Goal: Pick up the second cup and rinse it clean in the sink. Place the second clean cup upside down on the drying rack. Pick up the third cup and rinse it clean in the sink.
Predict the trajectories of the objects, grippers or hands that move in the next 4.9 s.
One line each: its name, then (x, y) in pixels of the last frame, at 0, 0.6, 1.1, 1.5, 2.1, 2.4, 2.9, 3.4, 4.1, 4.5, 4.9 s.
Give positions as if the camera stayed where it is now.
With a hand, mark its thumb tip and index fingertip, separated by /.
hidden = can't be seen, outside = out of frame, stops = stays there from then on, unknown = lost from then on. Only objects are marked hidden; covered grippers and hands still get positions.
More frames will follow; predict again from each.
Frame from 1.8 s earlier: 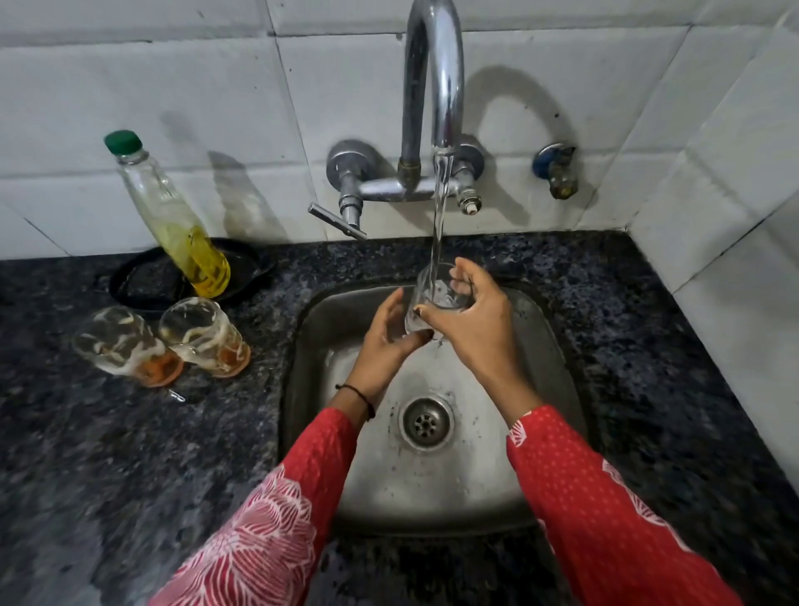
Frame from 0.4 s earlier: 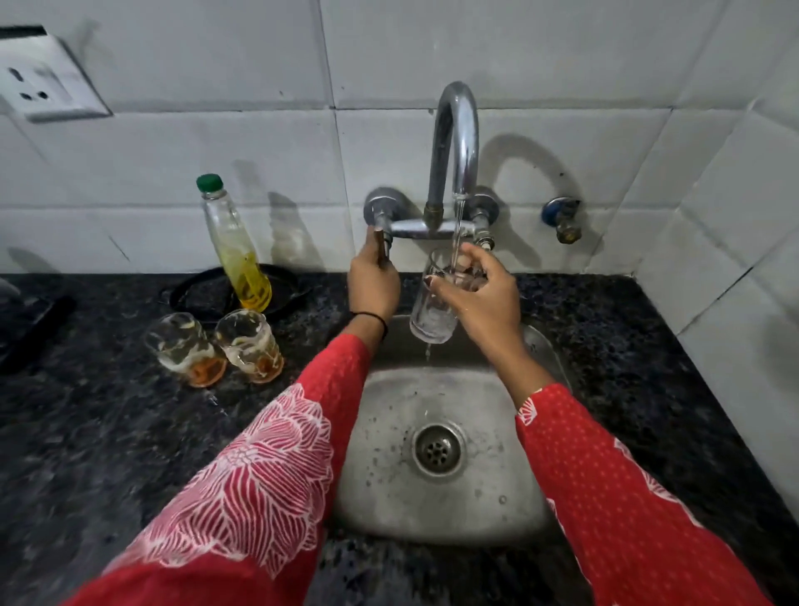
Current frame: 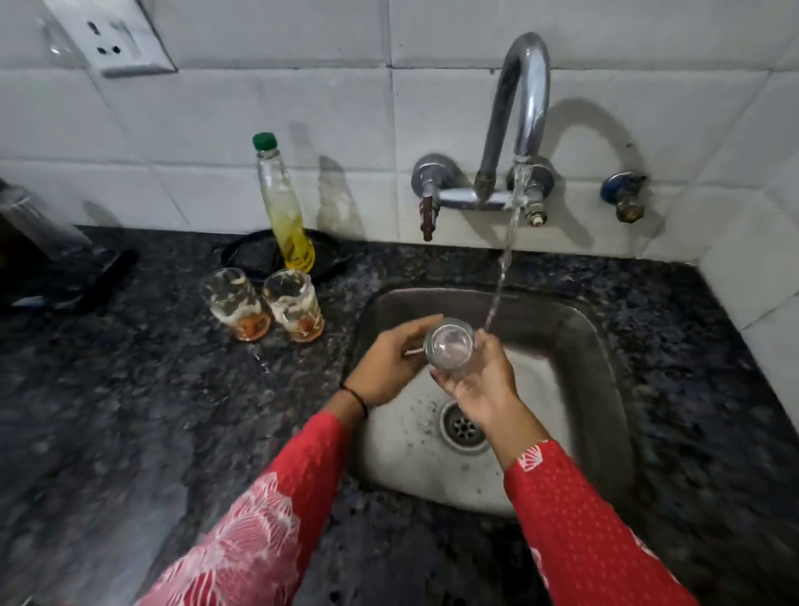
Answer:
clear drinking glass: (449, 347) (342, 292) (40, 189) (76, 216) (92, 225) (89, 229) (89, 229) (89, 229) (89, 229) (89, 229) hidden
clear drinking glass: (295, 306) (295, 306) (295, 306) (295, 306) (295, 306) (295, 306) (295, 306) (316, 304) (483, 343) (473, 347) (472, 351)
chrome tap handle: (427, 219) (427, 219) (427, 219) (427, 219) (427, 219) (427, 219) (427, 219) (427, 219) (428, 199) (417, 221) (417, 221)
left hand: (428, 359)/(437, 317) (334, 323)/(311, 272) (14, 197)/outside (43, 238)/(38, 205) (57, 250)/(54, 226) (12, 233)/(6, 211) (176, 296)/(180, 273) (296, 303)/(292, 280) (432, 192)/(437, 224) (430, 300)/(465, 325) (460, 339)/(488, 344)
right hand: (470, 331)/(447, 333) (360, 317)/(351, 264) (27, 216)/(36, 177) (55, 236)/(69, 213) (81, 250)/(93, 221) (53, 219)/(51, 198) (283, 308)/(292, 272) (287, 317)/(319, 290) (476, 340)/(499, 307) (465, 348)/(499, 307) (473, 345)/(480, 337)

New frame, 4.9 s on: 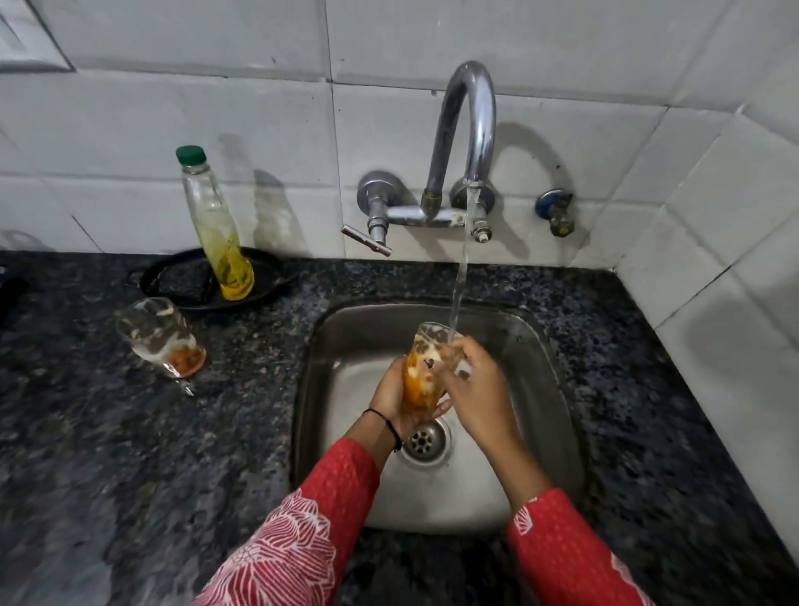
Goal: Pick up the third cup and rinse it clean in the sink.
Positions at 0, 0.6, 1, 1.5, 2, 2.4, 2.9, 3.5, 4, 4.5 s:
clear drinking glass: (428, 369) (421, 377) (436, 343) (432, 344) (431, 341) (435, 342) (435, 346) (428, 345) stops
left hand: (416, 357)/(443, 360) (410, 350)/(424, 372) (415, 323)/(429, 332) (418, 328)/(420, 334) (419, 327)/(423, 337) (421, 324)/(438, 337) (416, 328)/(446, 341) (414, 327)/(442, 336) (400, 328)/(431, 338) (412, 318)/(436, 338)
right hand: (431, 365)/(438, 357) (410, 393)/(400, 394) (413, 342)/(408, 333) (414, 350)/(400, 334) (414, 358)/(402, 335) (414, 331)/(403, 334) (422, 349)/(407, 340) (423, 350)/(413, 339) (416, 355)/(402, 347) (414, 358)/(398, 352)

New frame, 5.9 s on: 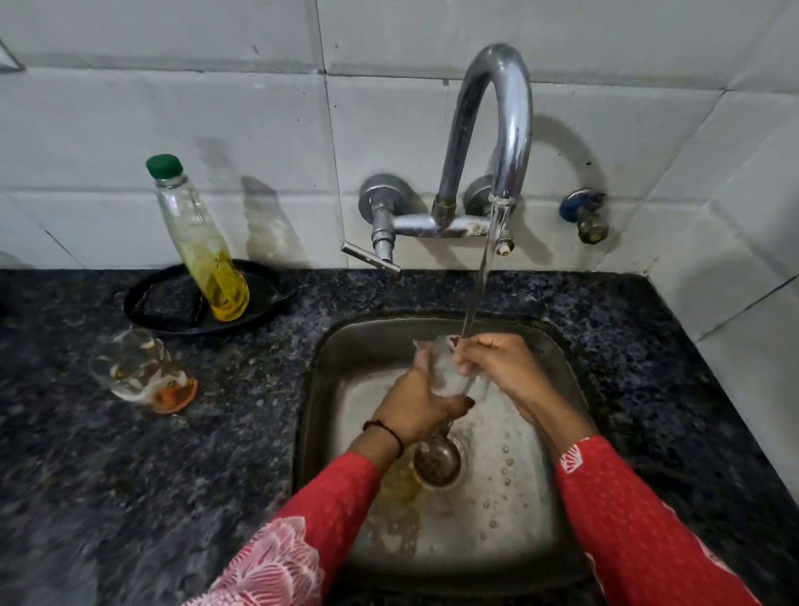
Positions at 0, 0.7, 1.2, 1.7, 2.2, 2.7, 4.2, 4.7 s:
clear drinking glass: (446, 374) (446, 392) (452, 362) (456, 382) (454, 376) (449, 365) (461, 354) (453, 340)
left hand: (471, 397)/(435, 344) (469, 386)/(455, 363) (480, 394)/(450, 334) (478, 380)/(467, 355) (478, 412)/(442, 336) (476, 396)/(458, 359) (430, 337)/(441, 322) (427, 357)/(443, 351)
right hand: (455, 344)/(450, 354) (448, 340)/(448, 361) (449, 329)/(448, 351) (469, 320)/(464, 336) (444, 340)/(445, 365) (453, 334)/(452, 353) (487, 324)/(469, 329) (429, 356)/(461, 313)

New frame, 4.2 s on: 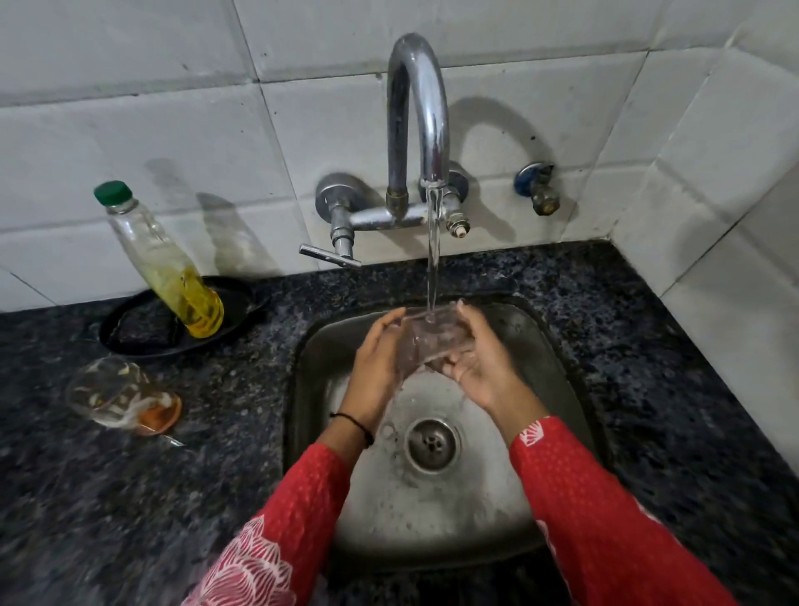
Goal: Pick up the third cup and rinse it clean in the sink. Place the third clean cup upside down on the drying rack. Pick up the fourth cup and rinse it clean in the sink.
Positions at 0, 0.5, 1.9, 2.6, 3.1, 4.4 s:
clear drinking glass: (432, 337) (423, 325) (345, 447) outside outside outside
left hand: (399, 325)/(408, 309) (399, 345)/(415, 337) (351, 493)/(327, 454) outside outside (145, 412)/(92, 368)
right hand: (453, 305)/(437, 312) (399, 343)/(426, 298) (384, 427)/(376, 440) outside outside (159, 440)/(172, 381)

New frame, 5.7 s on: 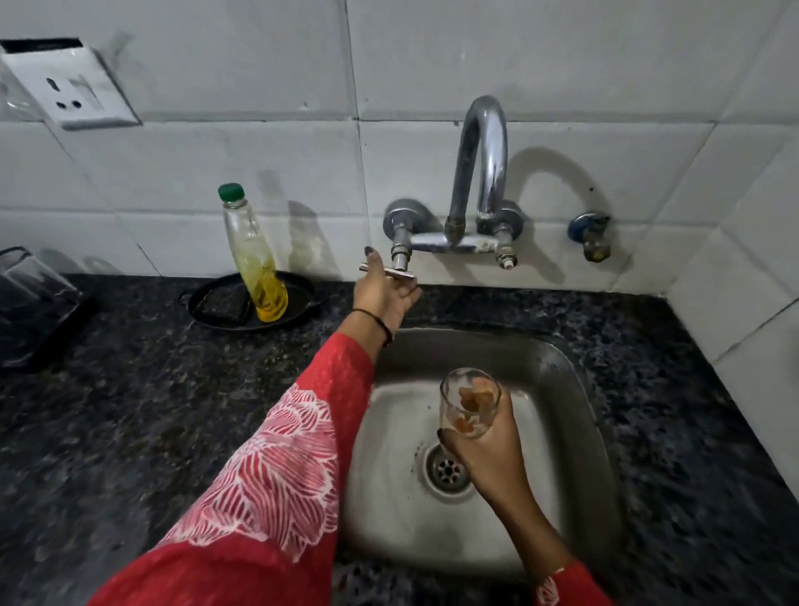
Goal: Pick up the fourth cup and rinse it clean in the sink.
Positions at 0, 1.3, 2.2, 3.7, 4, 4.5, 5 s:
clear drinking glass: (469, 404) (441, 371) (450, 389) (454, 390) (457, 377) (460, 373) (461, 382)
left hand: (375, 248)/(395, 266) (439, 343)/(453, 358) (450, 336)/(447, 366) (435, 359)/(465, 384) (434, 361)/(468, 373) (426, 356)/(467, 372) (433, 352)/(454, 366)
right hand: (444, 438)/(465, 388) (445, 403)/(429, 388) (433, 394)/(418, 399) (442, 401)/(431, 408) (443, 387)/(427, 393) (436, 386)/(427, 382) (466, 385)/(459, 378)

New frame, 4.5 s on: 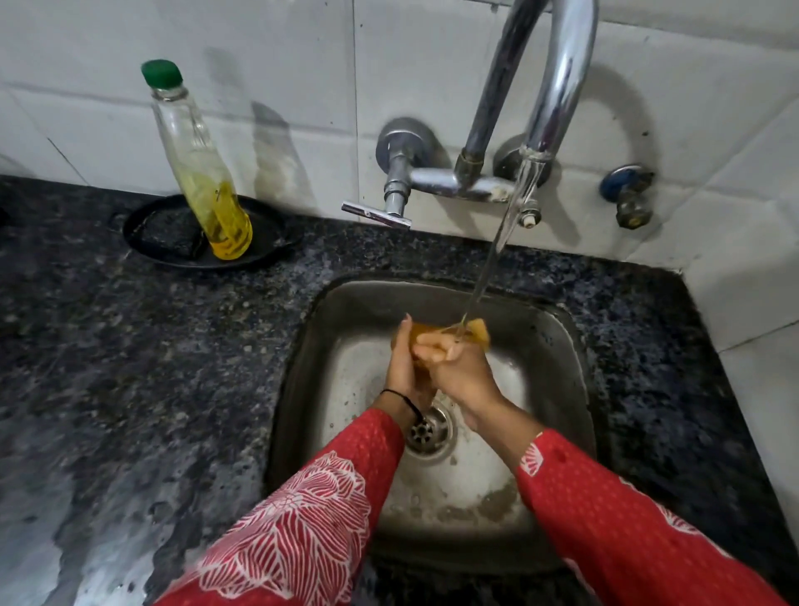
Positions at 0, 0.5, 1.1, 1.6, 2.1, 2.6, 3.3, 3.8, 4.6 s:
clear drinking glass: (449, 341) (450, 353) (446, 375) (443, 360) (441, 369) (455, 349) (452, 350) (456, 348) (456, 341)
left hand: (413, 318)/(457, 339) (422, 315)/(443, 332) (467, 360)/(480, 360) (469, 349)/(478, 343) (468, 366)/(465, 360) (473, 381)/(446, 339) (473, 339)/(475, 337) (476, 343)/(466, 319) (441, 327)/(451, 303)
right hand: (421, 354)/(411, 349) (456, 359)/(449, 350) (473, 320)/(459, 331) (464, 311)/(457, 311) (459, 323)/(452, 331) (450, 315)/(452, 336) (477, 298)/(470, 306) (467, 295)/(460, 310) (487, 312)/(485, 300)

